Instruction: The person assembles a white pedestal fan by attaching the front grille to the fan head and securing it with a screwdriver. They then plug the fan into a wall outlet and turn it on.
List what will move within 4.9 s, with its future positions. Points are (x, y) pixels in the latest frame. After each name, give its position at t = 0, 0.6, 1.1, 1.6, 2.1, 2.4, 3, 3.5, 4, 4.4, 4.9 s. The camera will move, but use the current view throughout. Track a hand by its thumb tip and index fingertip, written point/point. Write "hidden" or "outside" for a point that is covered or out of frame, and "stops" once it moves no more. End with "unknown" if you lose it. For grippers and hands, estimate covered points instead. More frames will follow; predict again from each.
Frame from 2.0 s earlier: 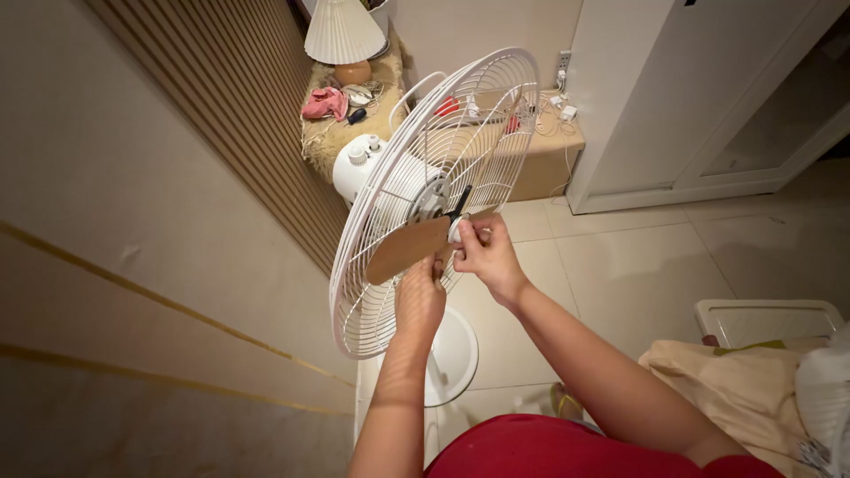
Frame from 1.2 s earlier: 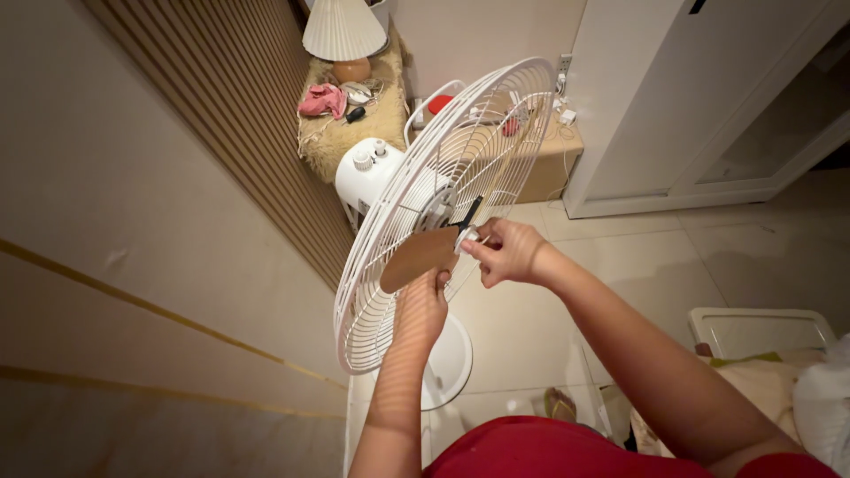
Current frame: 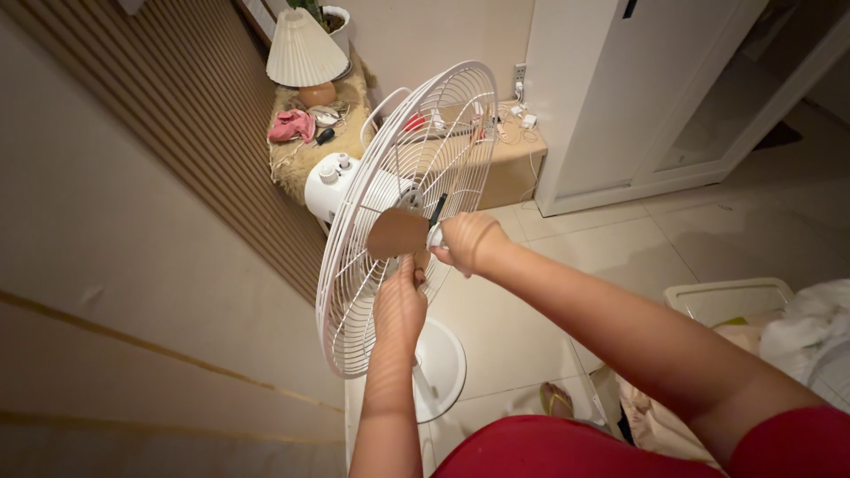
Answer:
white front fan grille: (837, 378) (837, 378) (837, 378) (837, 378) (837, 378) (837, 378) (837, 378) outside outside outside (800, 331)
brown fan blades: (414, 236) (415, 235) (416, 238) (422, 235) (388, 228) stops
left hand: (410, 286)/(412, 251) (412, 288)/(414, 252) (415, 284)/(419, 261) (426, 271)/(412, 259) (454, 276)/(442, 261) (610, 336)/(607, 332) (796, 470)/(763, 455) outside (691, 449)/(676, 392) (649, 429)/(629, 363) (616, 439)/(596, 367)
right hand: (438, 254)/(464, 254) (445, 272)/(455, 263) (455, 278)/(466, 249) (456, 277)/(458, 234) (507, 273)/(494, 259) (635, 311)/(617, 299) outside outside outside outside outside

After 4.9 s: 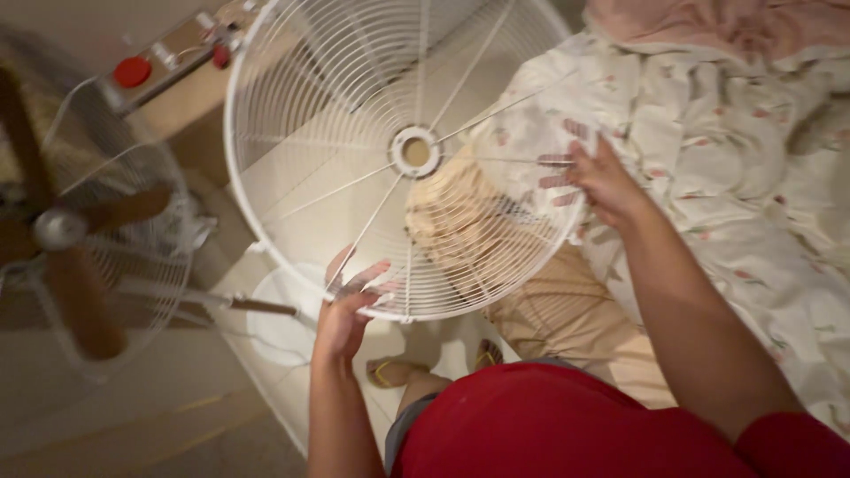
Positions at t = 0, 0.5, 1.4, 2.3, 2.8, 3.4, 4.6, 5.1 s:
white front fan grille: (416, 150) (427, 135) (384, 259) (324, 257) (238, 290) (238, 290) (178, 236) (47, 224)
brown fan blades: (60, 232) (60, 232) (60, 232) (34, 235) (85, 245) (61, 255) (48, 237) (48, 237)
left hand: (371, 299)/(351, 248) (351, 264)/(329, 220) (222, 287)/(205, 350) outside (38, 305)/(59, 288) (57, 246)/(78, 240) (143, 389)/(158, 376) outside
right hand: (567, 147)/(564, 124) (572, 145)/(558, 151) (472, 156)/(455, 179) (366, 110)/(377, 128) (207, 233)/(195, 214) (145, 242)/(115, 225) (115, 9)/(169, 65) (146, 16)/(128, 19)

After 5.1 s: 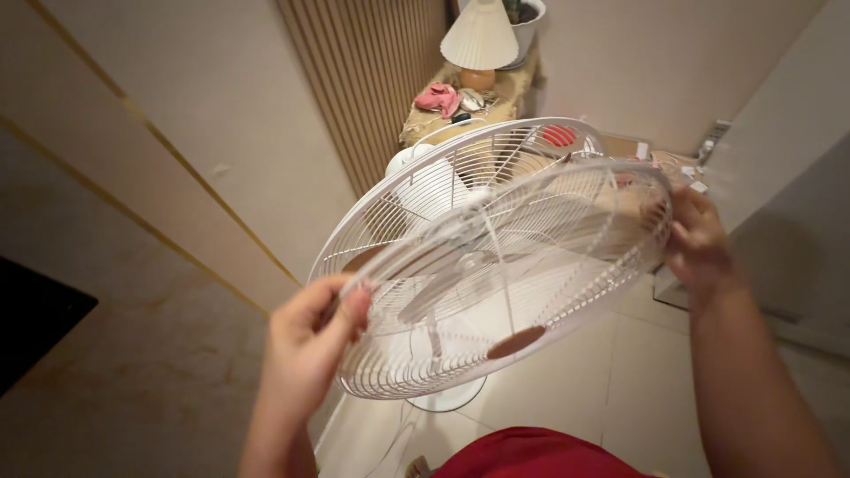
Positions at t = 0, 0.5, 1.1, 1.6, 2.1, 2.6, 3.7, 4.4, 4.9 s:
white front fan grille: (505, 281) (516, 270) (517, 268) (512, 266) (515, 263) (506, 250) (474, 244) (461, 241) (440, 246)
white pedestal fan: (449, 212) (449, 212) (449, 212) (449, 212) (449, 212) (449, 212) (461, 233) (454, 228) (444, 224)
left hand: (361, 296)/(371, 291) (380, 222)/(389, 230) (388, 227)/(393, 230) (378, 217)/(387, 222) (395, 231)/(402, 239) (347, 263)/(339, 258) (298, 319)/(327, 297) (339, 322)/(348, 294) (339, 311)/(346, 291)
right hand: (679, 211)/(659, 197) (662, 149)/(642, 165) (654, 153)/(632, 169) (653, 147)/(632, 168) (658, 150)/(636, 165) (659, 153)/(636, 169) (639, 172)/(631, 177) (646, 177)/(634, 171) (624, 184)/(625, 166)

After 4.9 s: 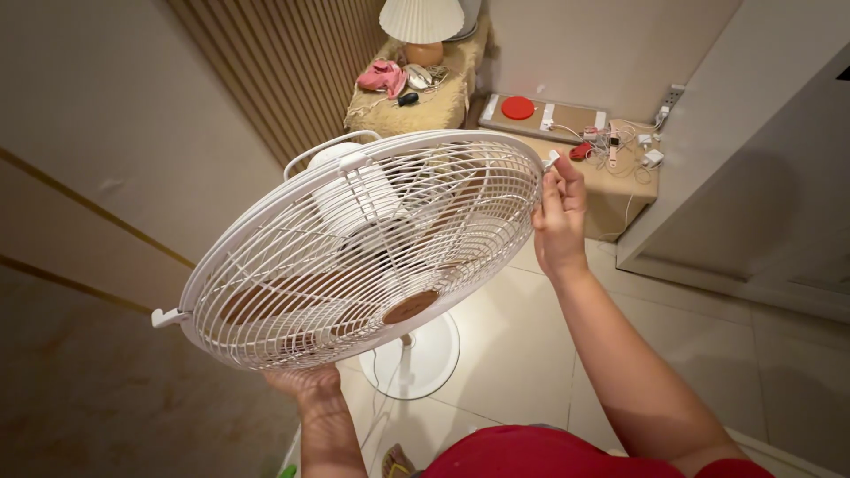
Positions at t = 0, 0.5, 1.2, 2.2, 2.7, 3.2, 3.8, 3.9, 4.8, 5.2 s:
white front fan grille: (369, 255) (368, 258) (407, 255) (392, 254) (386, 239) (377, 240) (454, 221) stops
stubby black screwdriver: (406, 98) (406, 98) (406, 98) (406, 98) (406, 98) (406, 98) (406, 98) (406, 98) (417, 122) (423, 130)
white pedestal fan: (369, 232) (369, 238) (379, 254) (375, 235) (375, 219) (382, 220) (392, 213) stops
left hand: (257, 338)/(271, 312) (255, 350)/(266, 320) (161, 344)/(223, 300) (162, 320)/(216, 288) (187, 291)/(178, 271) (366, 207)/(361, 194) (532, 100)/(535, 95) (510, 103)/(512, 96) (414, 129)/(411, 131) (412, 136)/(411, 138)
right hand: (552, 180)/(553, 159) (544, 186)/(542, 162) (571, 179)/(560, 160) (562, 186)/(557, 164) (555, 175)/(552, 154) (540, 166)/(513, 148) (546, 113)/(537, 113) (527, 104)/(518, 105) (433, 117)/(421, 110) (429, 124)/(420, 115)

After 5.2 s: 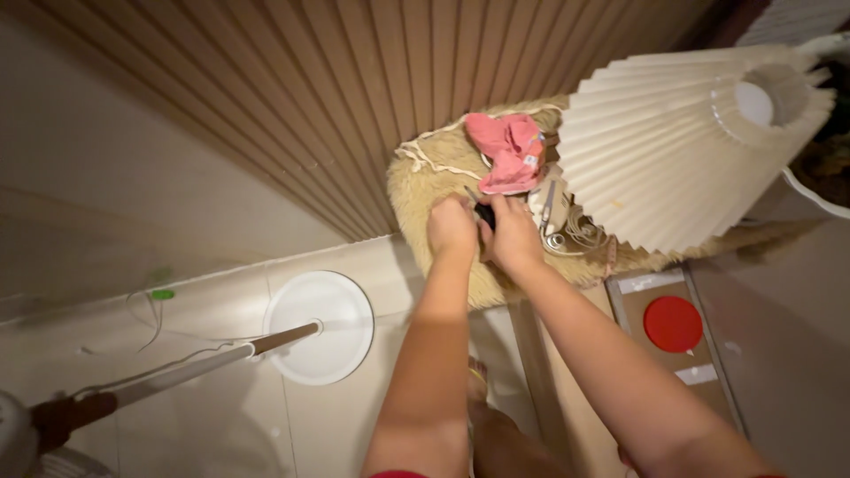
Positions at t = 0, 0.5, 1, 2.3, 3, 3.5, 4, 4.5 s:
stubby black screwdriver: (483, 212) (462, 291) outside outside outside outside (267, 471) (313, 453)
left hand: (464, 203)/(463, 202) (423, 308)/(432, 297) outside outside outside outside (246, 424)/(255, 416) (252, 417)/(254, 409)
right hand: (482, 225)/(486, 201) (464, 301)/(459, 280) outside outside outside outside (231, 464)/(237, 477) (260, 459)/(270, 462)

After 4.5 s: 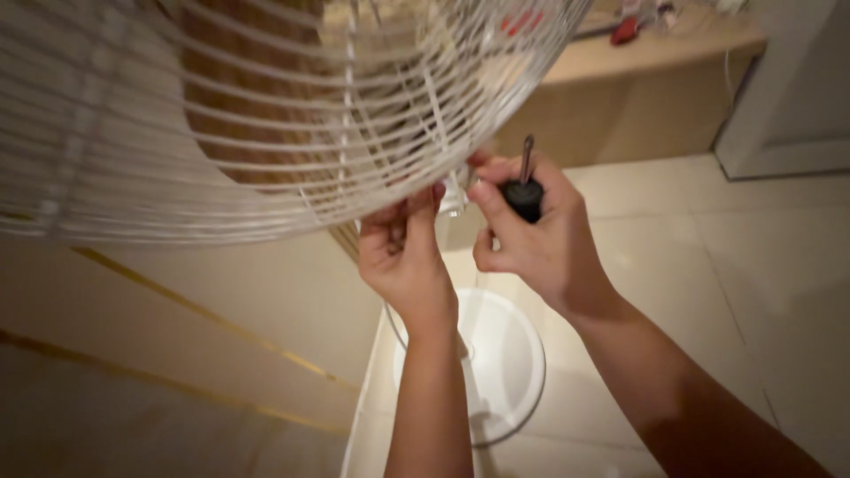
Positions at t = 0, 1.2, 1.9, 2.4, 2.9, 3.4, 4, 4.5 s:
stubby black screwdriver: (522, 194) (485, 189) (481, 196) (480, 199) (485, 201) (478, 212) (469, 224) (507, 238)
left hand: (419, 187)/(410, 178) (414, 192)/(399, 187) (418, 190)/(399, 180) (417, 189)/(401, 182) (423, 192)/(400, 176) (426, 189)/(406, 169) (421, 192)/(387, 176) (410, 194)/(370, 178)
right hand: (479, 189)/(489, 180) (441, 183)/(448, 180) (443, 183)/(442, 180) (434, 213)/(435, 183) (450, 178)/(450, 177) (456, 203)/(449, 168) (460, 176)/(431, 173) (477, 229)/(478, 233)

